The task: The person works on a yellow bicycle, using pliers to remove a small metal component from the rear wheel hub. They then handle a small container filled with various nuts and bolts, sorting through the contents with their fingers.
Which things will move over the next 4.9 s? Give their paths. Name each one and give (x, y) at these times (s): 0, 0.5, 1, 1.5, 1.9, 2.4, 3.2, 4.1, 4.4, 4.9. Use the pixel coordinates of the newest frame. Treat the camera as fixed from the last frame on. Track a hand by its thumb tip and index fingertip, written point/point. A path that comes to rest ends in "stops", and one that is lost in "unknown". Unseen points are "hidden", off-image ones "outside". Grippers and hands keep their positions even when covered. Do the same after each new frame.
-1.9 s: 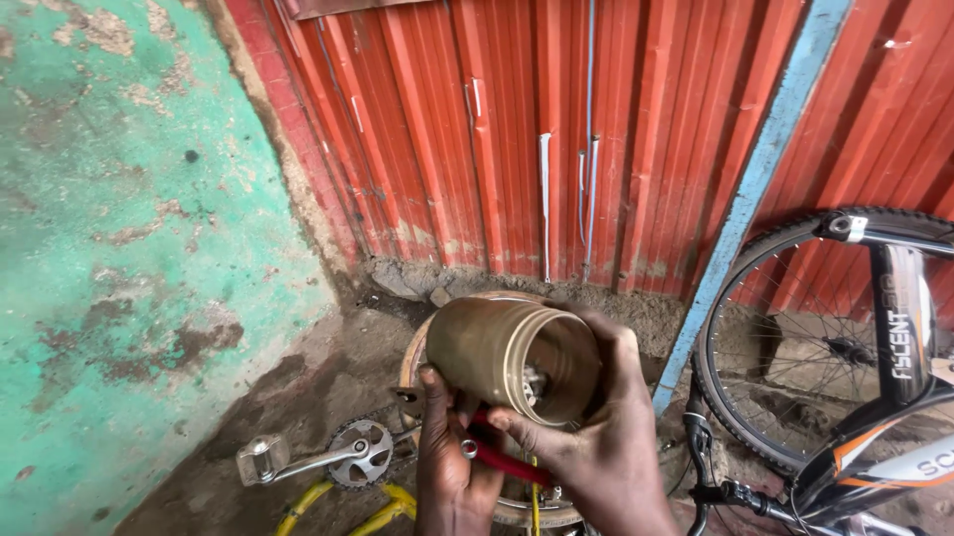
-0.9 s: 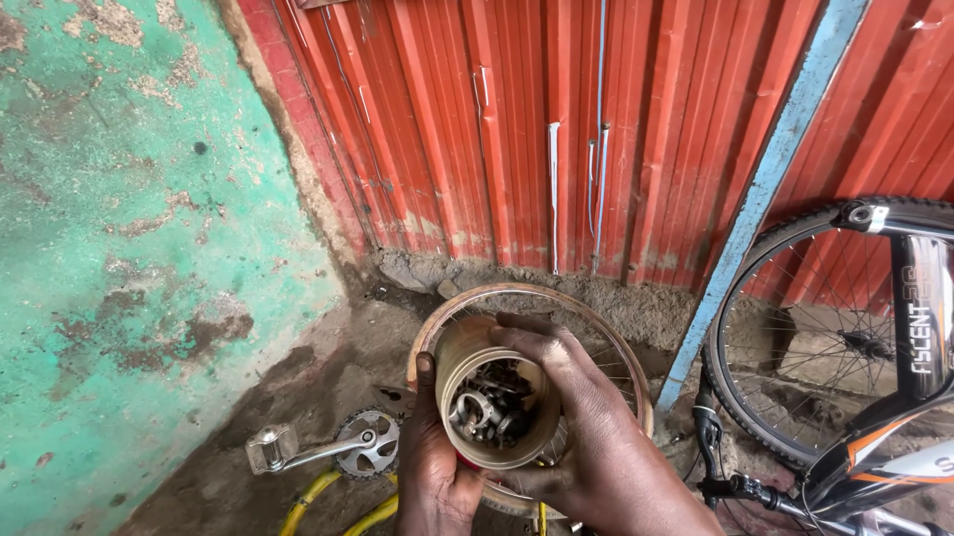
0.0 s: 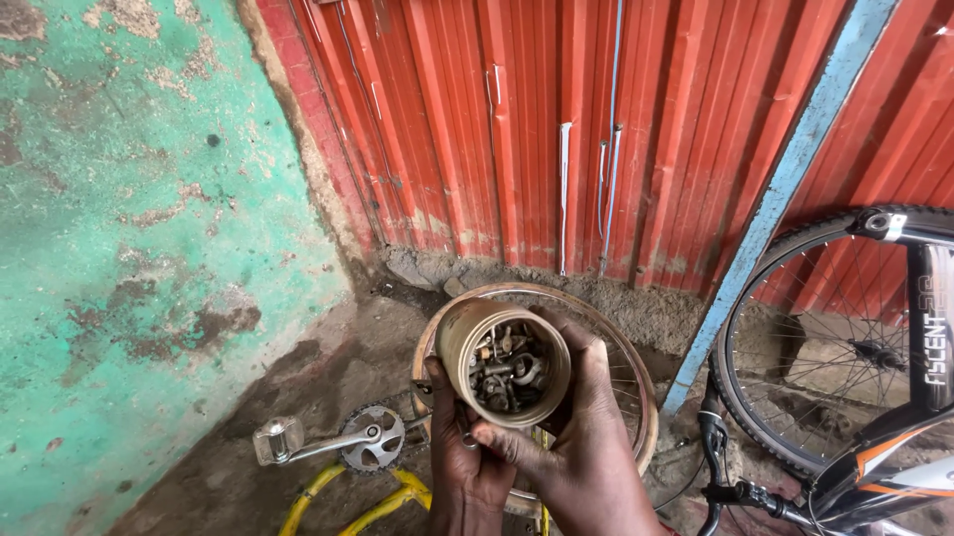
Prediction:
red-handled pliers: (459, 421) (480, 427) (486, 438) (480, 430) (475, 423) (490, 444) (496, 433) (496, 446) stops
left hand: (430, 369)/(477, 343) (438, 372)/(477, 353) (440, 364)/(477, 349) (437, 364)/(473, 355) (440, 365)/(476, 350) (432, 366)/(464, 349) (446, 368)/(481, 389) (435, 378)/(462, 361) (434, 371)/(463, 359) (432, 368)/(471, 356)
right hand: (475, 439)/(539, 320) (471, 470)/(523, 386) (489, 454)/(529, 376) (488, 456)/(523, 408) (478, 431)/(535, 363) (504, 427)/(521, 392) (462, 486)/(504, 385) (577, 415)/(563, 400) (578, 385)/(576, 385) (527, 484)/(527, 448)

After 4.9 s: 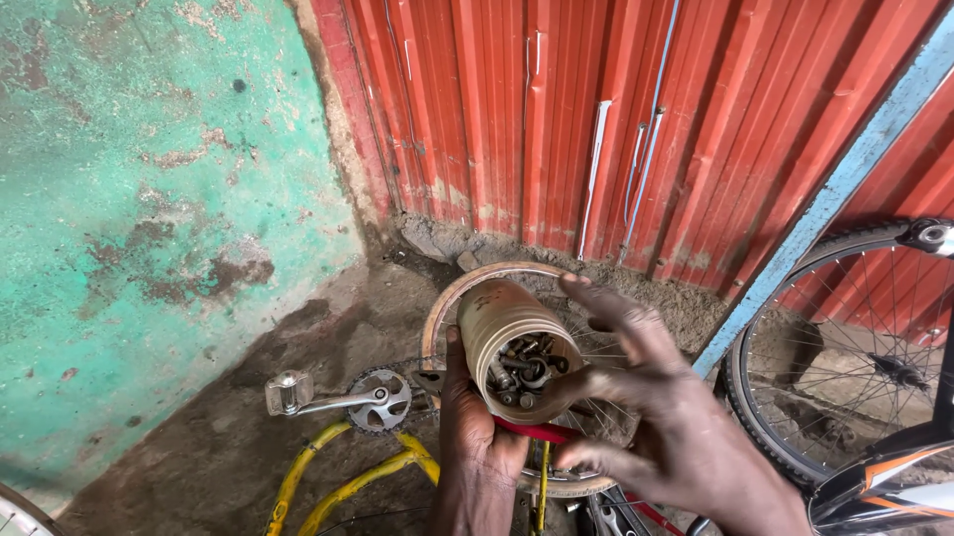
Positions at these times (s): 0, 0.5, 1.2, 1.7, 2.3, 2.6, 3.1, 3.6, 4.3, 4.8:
tan plastic jar of nuts and bolts: (516, 347) (508, 347) (511, 346) (514, 346) (510, 349) (516, 352) (535, 354) (584, 354) outside outside
red-handled pliers: (510, 423) (503, 422) (500, 423) (499, 425) (497, 427) (512, 431) (517, 426) (490, 364) outside (684, 524)
left hand: (447, 339)/(487, 329) (444, 340)/(484, 329) (442, 341)/(479, 328) (450, 340)/(486, 326) (443, 340)/(483, 327) (445, 343)/(481, 328) (459, 342)/(504, 329) (513, 322)/(556, 319) (752, 494)/(736, 526) (711, 473)/(711, 472)
right hand: (547, 463)/(547, 426) (522, 429)/(522, 356) (523, 432)/(544, 360) (508, 425)/(554, 388) (512, 434)/(536, 358) (540, 434)/(618, 372) (557, 483)/(581, 300) (579, 426)/(628, 323) outside outside

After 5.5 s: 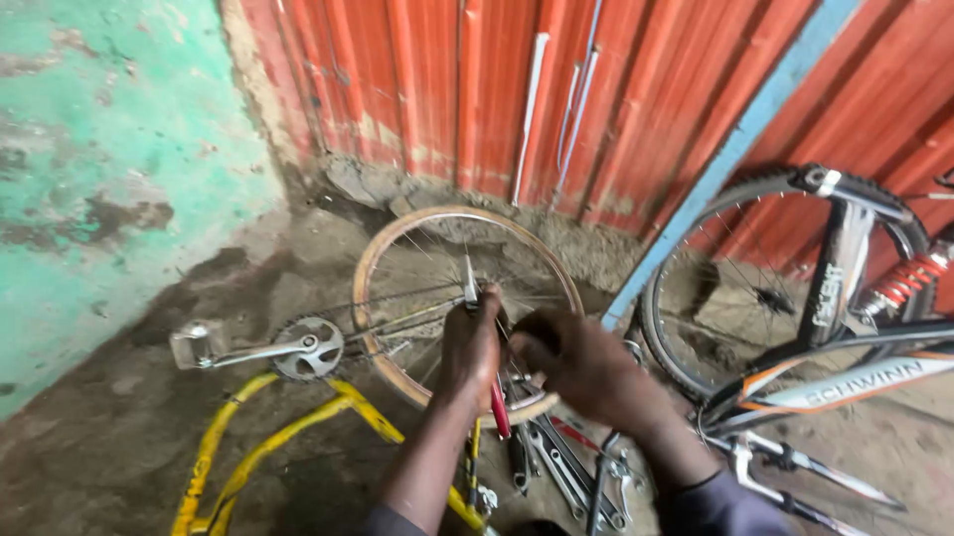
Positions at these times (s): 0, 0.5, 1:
red-handled pliers: (489, 365) (452, 375) (455, 348)
slim silver wrench: hidden (537, 278) (506, 312)
left hand: (485, 294)/(491, 329) (423, 289)/(471, 315) (457, 284)/(488, 313)
right hand: (522, 344)/(520, 342) (529, 306)/(503, 295) (474, 343)/(470, 338)

